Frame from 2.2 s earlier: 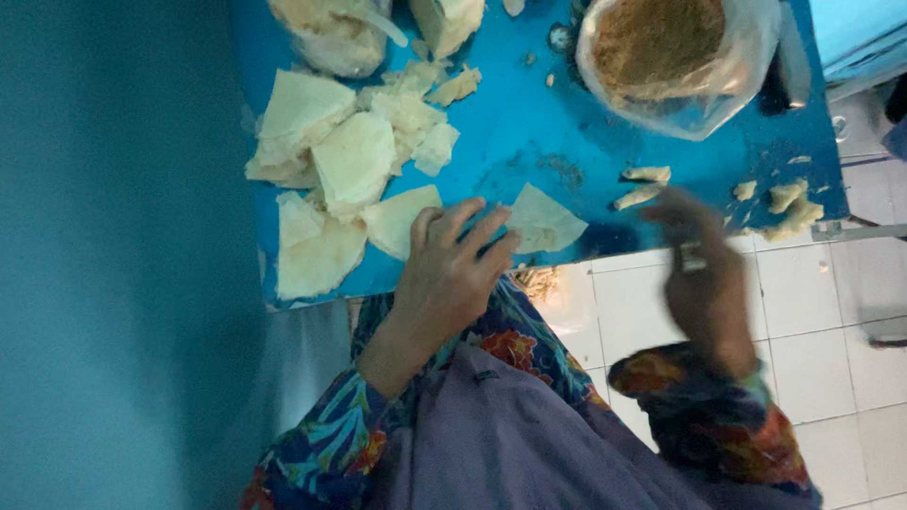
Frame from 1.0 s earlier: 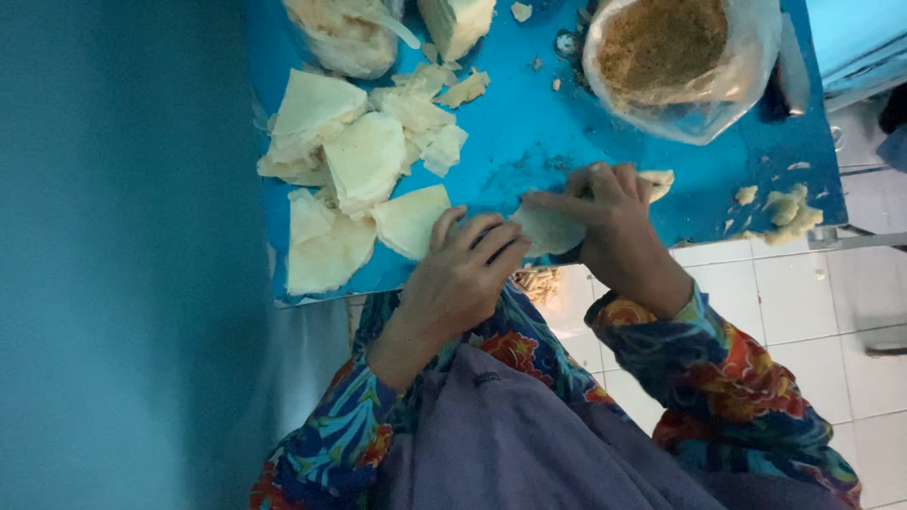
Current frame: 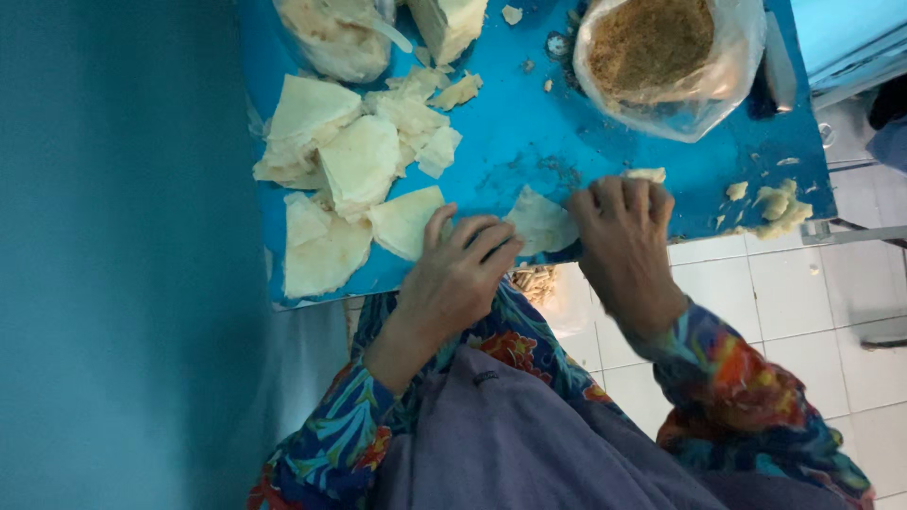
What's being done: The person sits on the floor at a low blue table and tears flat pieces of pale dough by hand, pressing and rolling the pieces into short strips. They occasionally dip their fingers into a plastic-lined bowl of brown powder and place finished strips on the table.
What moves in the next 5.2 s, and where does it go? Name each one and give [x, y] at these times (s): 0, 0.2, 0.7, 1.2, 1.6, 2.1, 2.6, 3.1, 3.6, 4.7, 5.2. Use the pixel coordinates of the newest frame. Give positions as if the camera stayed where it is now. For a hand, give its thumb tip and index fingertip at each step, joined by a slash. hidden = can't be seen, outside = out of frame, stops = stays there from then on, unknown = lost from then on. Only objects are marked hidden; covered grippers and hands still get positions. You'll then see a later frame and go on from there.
left hand: [499, 258]/[515, 241] [504, 261]/[516, 243] [506, 266]/[512, 250] [507, 250]/[494, 226] [514, 247]/[498, 233] [509, 242]/[501, 240] [520, 243]/[516, 242] [503, 265]/[522, 239] [506, 264]/[529, 245] [514, 264]/[528, 239] [519, 261]/[526, 244]
right hand: [592, 231]/[573, 203] [624, 258]/[584, 249] [605, 62]/[611, 49] [637, 87]/[652, 59] [523, 246]/[531, 234] [577, 228]/[573, 206] [574, 229]/[573, 200] [586, 237]/[567, 189] [563, 234]/[563, 193] [560, 238]/[571, 196] [556, 239]/[565, 199]

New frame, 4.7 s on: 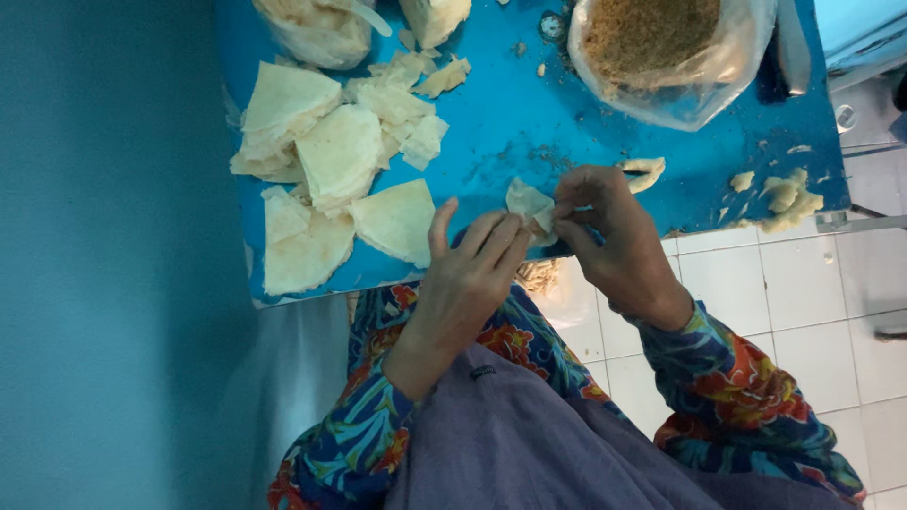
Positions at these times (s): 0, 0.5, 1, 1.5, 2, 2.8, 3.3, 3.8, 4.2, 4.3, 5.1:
thin pale dough wrapper: [531, 211] [530, 210] [523, 205] [521, 198] [522, 204] [522, 205] [519, 193] [524, 202] [522, 203] [523, 203] [518, 178]
small stack of dough wrappers: [394, 220] [394, 220] [394, 220] [394, 220] [394, 220] [394, 220] [394, 220] [394, 220] [394, 220] [394, 220] [430, 226]
left hand: [510, 256]/[524, 232] [516, 254]/[523, 236] [521, 252]/[526, 235] [511, 220]/[517, 223] [513, 240]/[521, 226] [518, 204]/[519, 191] [511, 216]/[519, 210] [510, 203]/[512, 198] [508, 208]/[513, 189] [508, 211]/[511, 190] [408, 202]/[398, 177]
right hand: [558, 231]/[569, 187] [554, 231]/[563, 190] [549, 252]/[543, 206] [532, 230]/[515, 174] [550, 241]/[539, 189] [537, 221]/[523, 162] [532, 220]/[527, 173] [536, 218]/[526, 152] [535, 210]/[526, 152] [538, 209]/[527, 146] [542, 193]/[540, 116]

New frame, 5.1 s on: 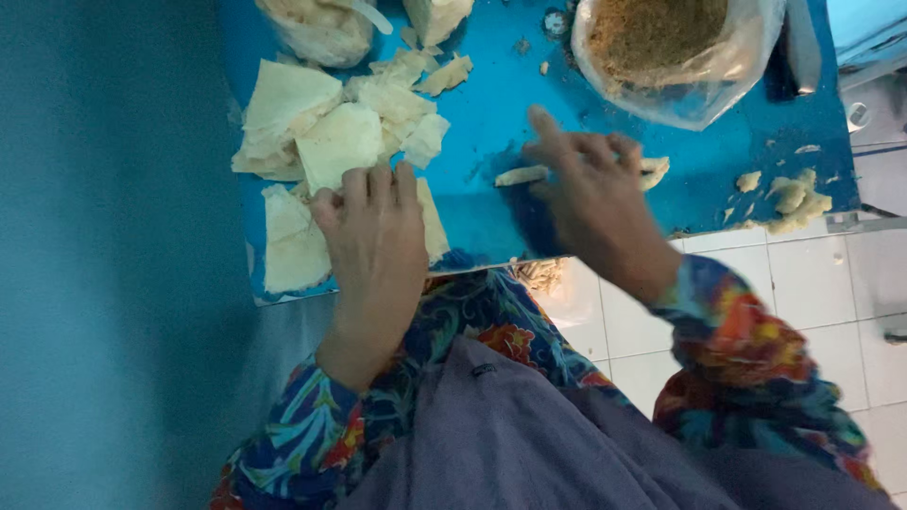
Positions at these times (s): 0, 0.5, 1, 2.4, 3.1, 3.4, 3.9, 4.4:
thin pale dough wrapper: [520, 176] [626, 203] [639, 195] stops
small stack of dough wrappers: [431, 224] [430, 199] [493, 213] [389, 210] stops
thin pale dough wrapper: hidden hidden hidden [503, 207] [524, 216] stops
left hand: [410, 198]/[400, 174] [411, 197]/[399, 180] [482, 210]/[485, 182] [468, 234]/[482, 202] [501, 260]/[507, 244] stops
right hand: [544, 191]/[544, 114] [651, 211]/[661, 175] [508, 243]/[522, 189] [538, 227]/[525, 209] [800, 249]/[763, 219] [783, 246]/[745, 209] [844, 275]/[819, 230] [731, 219]/[692, 206]

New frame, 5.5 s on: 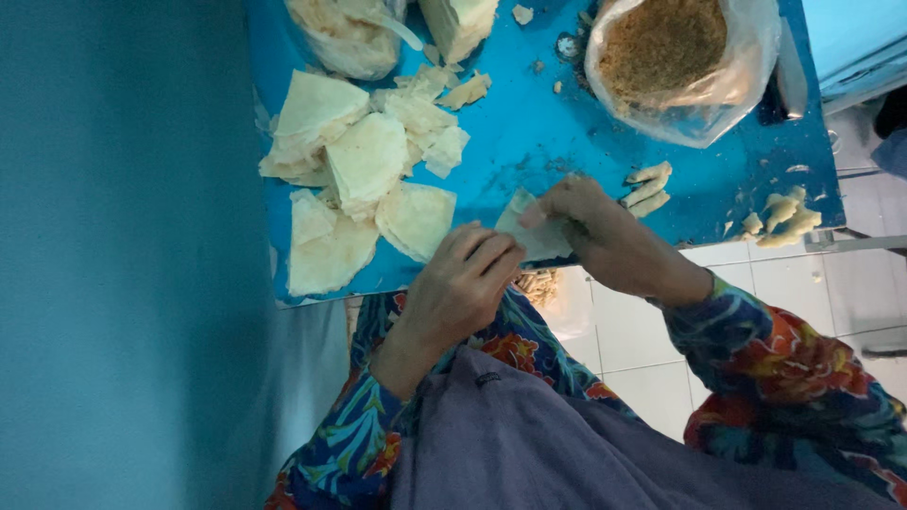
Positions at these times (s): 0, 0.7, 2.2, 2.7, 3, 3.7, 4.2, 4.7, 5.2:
left hand: [517, 270]/[520, 250] [494, 263]/[504, 248] [498, 257]/[490, 236] [500, 247]/[489, 242] [506, 245]/[496, 241] [512, 265]/[524, 245] [507, 251]/[519, 235] [514, 264]/[528, 228] [513, 227]/[516, 220]
right hand: [572, 233]/[532, 216] [660, 172]/[619, 149] [617, 119]/[624, 88] [554, 247]/[536, 230] [575, 232]/[571, 212] [571, 232]/[565, 192] [555, 260]/[538, 210] [553, 247]/[527, 198] [537, 224]/[521, 163]

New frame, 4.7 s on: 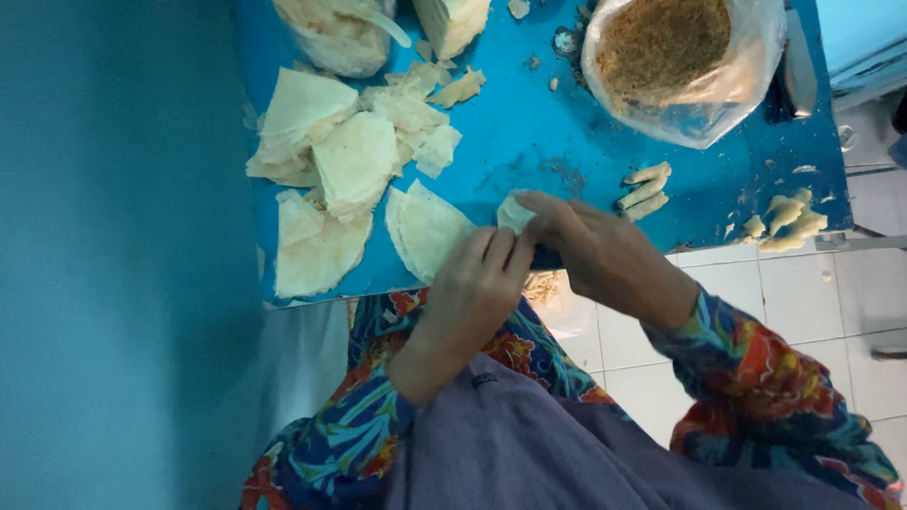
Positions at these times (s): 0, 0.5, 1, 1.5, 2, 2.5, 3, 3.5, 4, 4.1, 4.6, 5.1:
small stack of dough wrappers: [424, 227] [424, 227] [424, 227] [424, 227] [424, 227] [440, 233] [487, 231] [412, 227] stops
thin pale dough wrapper: [516, 217] [520, 225] [514, 209] [518, 224] [515, 204] [626, 236] [656, 220] stops
left hand: [511, 264]/[525, 228] [510, 226]/[513, 220] [494, 240]/[501, 227] [500, 269]/[508, 233] [446, 221]/[436, 169] [409, 207]/[404, 204] [456, 215]/[451, 196] [497, 242]/[483, 221] [504, 283]/[509, 252] stops
right hand: [550, 248]/[523, 197] [534, 224]/[518, 161] [534, 233]/[529, 193] [557, 248]/[535, 213] [581, 227]/[543, 153] [644, 242]/[684, 195] [573, 266]/[628, 184] [562, 233]/[598, 147] [562, 240]/[515, 203] [557, 235]/[506, 200] [585, 244]/[522, 206] [545, 276]/[530, 207]

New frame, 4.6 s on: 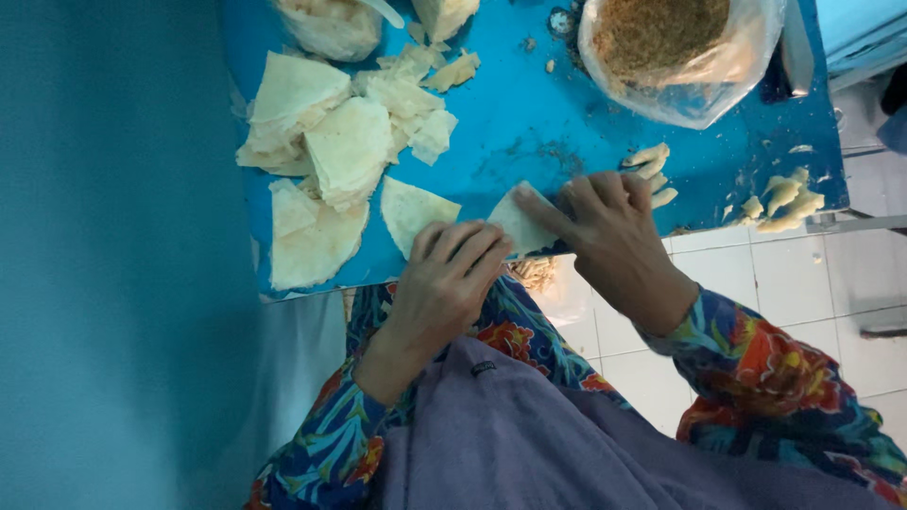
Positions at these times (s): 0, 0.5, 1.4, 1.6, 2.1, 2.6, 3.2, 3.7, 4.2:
left hand: [500, 268]/[507, 240] [502, 268]/[508, 243] [481, 266]/[504, 245] [482, 269]/[505, 246] [488, 270]/[506, 246] [485, 246]/[466, 222] [497, 245]/[486, 232] [499, 241]/[489, 236] [495, 264]/[512, 236]
right hand: [583, 229]/[520, 193] [544, 262]/[527, 194] [656, 109]/[643, 92] [612, 48]/[616, 34] [641, 28]/outside [615, 31]/outside [529, 224]/[539, 194] [562, 236]/[568, 194] [571, 232]/[558, 184]

